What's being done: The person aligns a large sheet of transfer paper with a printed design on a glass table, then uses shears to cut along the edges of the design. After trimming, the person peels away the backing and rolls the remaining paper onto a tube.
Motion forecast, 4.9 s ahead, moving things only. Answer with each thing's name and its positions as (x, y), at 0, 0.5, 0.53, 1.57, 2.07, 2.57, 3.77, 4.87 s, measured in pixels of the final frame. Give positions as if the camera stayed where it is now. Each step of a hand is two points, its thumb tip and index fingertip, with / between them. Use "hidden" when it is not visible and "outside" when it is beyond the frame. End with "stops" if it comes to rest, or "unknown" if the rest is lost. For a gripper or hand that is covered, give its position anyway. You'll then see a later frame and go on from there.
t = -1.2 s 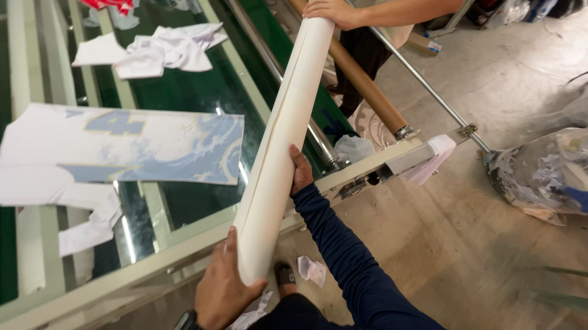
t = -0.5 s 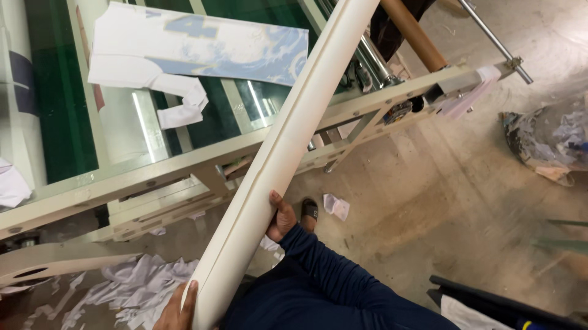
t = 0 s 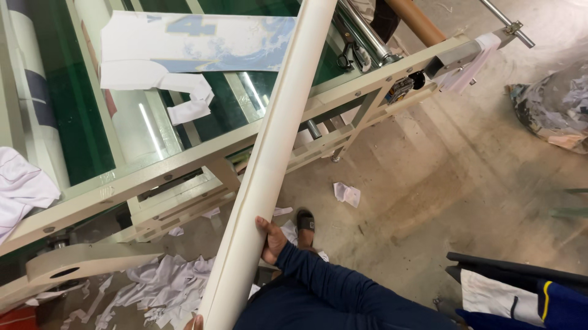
long white paper roll: (271, 156) (272, 165) (272, 166) (298, 100) (316, 82) (315, 103) (305, 130) (291, 221)
left hand: (225, 311)/(197, 269) (225, 312)/(197, 270) (226, 312)/(197, 270) (296, 222)/(261, 178) (322, 159)/(285, 126) (323, 166)/(285, 139) (308, 193)/(278, 183) (317, 200)/(276, 180)
right hand: (259, 220)/(246, 218) (263, 226)/(251, 225) (265, 225)/(253, 224) outside/(547, 211) unknown

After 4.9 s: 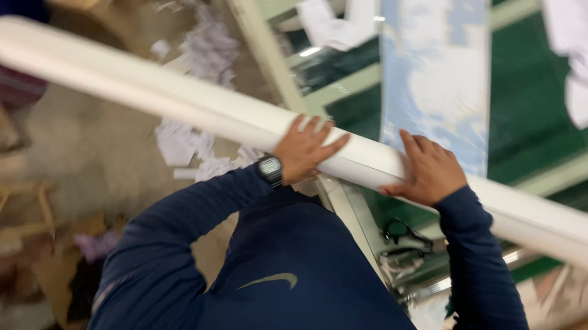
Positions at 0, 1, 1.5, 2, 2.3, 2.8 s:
long white paper roll: (299, 142) (304, 109) (297, 98) outside outside outside
left hand: (317, 176)/(349, 132) (287, 125)/(293, 111) (273, 92)/(285, 86) outside outside outside
right hand: (381, 193)/(405, 129) (394, 175)/(406, 126) (394, 165)/(405, 109) (378, 88)/(411, 34) (396, 70)/(433, 19) (393, 14)/outside

